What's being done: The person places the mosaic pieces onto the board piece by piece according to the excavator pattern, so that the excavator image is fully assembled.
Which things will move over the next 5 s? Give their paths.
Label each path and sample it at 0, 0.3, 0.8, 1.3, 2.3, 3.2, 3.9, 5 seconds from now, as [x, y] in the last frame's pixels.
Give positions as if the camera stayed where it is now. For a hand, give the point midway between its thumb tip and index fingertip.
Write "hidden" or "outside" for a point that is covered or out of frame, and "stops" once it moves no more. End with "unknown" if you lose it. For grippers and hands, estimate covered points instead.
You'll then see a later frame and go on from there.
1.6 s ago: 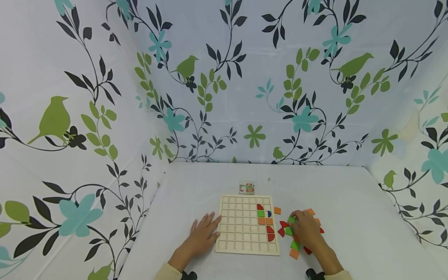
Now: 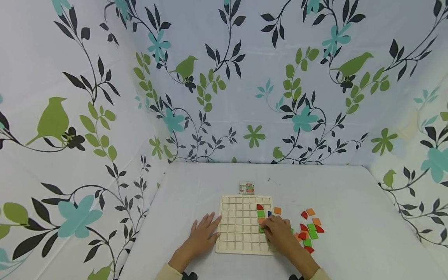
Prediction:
orange square tile: [277, 211] [277, 211] [278, 208] [279, 208] [264, 234] [263, 237] stops
right hand: [258, 229] [262, 222] [273, 207] [273, 208] [258, 235] [259, 239] [280, 230] [276, 224]

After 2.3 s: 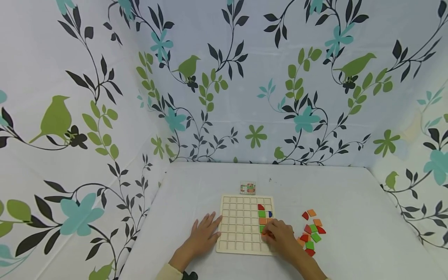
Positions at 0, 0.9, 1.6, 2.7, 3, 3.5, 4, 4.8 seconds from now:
orange square tile: [311, 212] [311, 212] [311, 212] [311, 212] [311, 212] [310, 211] [302, 205] [271, 195]
right hand: [259, 235] [259, 240] [281, 230] [277, 225] [290, 217] [306, 209] [297, 204] [264, 198]

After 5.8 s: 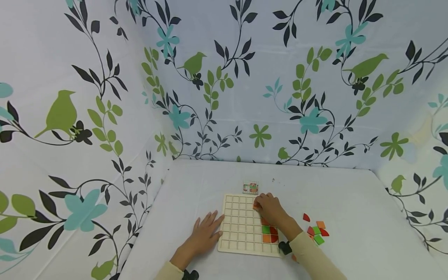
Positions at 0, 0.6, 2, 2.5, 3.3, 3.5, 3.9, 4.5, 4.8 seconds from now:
red quarter-circle tile: [306, 218] [306, 218] [301, 213] [300, 214] [298, 212] [296, 213] [292, 206] [267, 206] [258, 212]
right hand: [251, 207] [260, 206] [292, 214] [294, 215] [288, 213] [290, 213] [286, 207] [262, 206] [253, 214]

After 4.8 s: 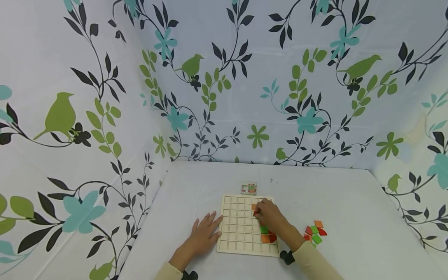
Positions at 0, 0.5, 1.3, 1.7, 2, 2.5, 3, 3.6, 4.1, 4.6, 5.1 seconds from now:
red quarter-circle tile: [309, 230] [309, 230] [309, 230] [308, 230] [308, 230] [305, 220] [302, 218] stops
orange square tile: hidden hidden hidden hidden hidden [307, 233] [306, 232] [304, 231] [300, 229] [294, 222] [286, 213]
right hand: [252, 215] [251, 216] [255, 216] [286, 219] [305, 228] [299, 221] unknown

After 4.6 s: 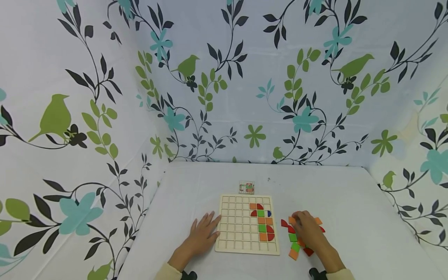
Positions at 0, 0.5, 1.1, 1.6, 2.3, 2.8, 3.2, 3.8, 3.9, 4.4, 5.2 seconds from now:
orange square tile: [292, 220] [283, 211] [260, 213] [255, 219] stops
green square tile: [309, 222] [309, 222] [309, 222] [309, 222] [309, 222] [309, 222] [309, 222] [307, 219] [305, 220] [304, 224] [258, 227]
right hand: [287, 221] [277, 212] [257, 212] [249, 223] [249, 221] [248, 222] [266, 217] [300, 219] [298, 219] [297, 222] [252, 228]

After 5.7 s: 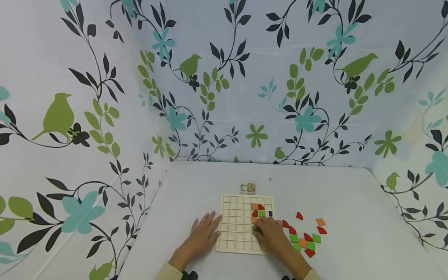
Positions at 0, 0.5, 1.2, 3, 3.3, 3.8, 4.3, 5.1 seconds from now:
orange square tile: [321, 222] [321, 222] [321, 222] [257, 232] [255, 235] stops
right hand: [249, 232] [250, 230] [312, 220] [251, 234] [249, 236] [249, 237] [250, 237] [287, 215]

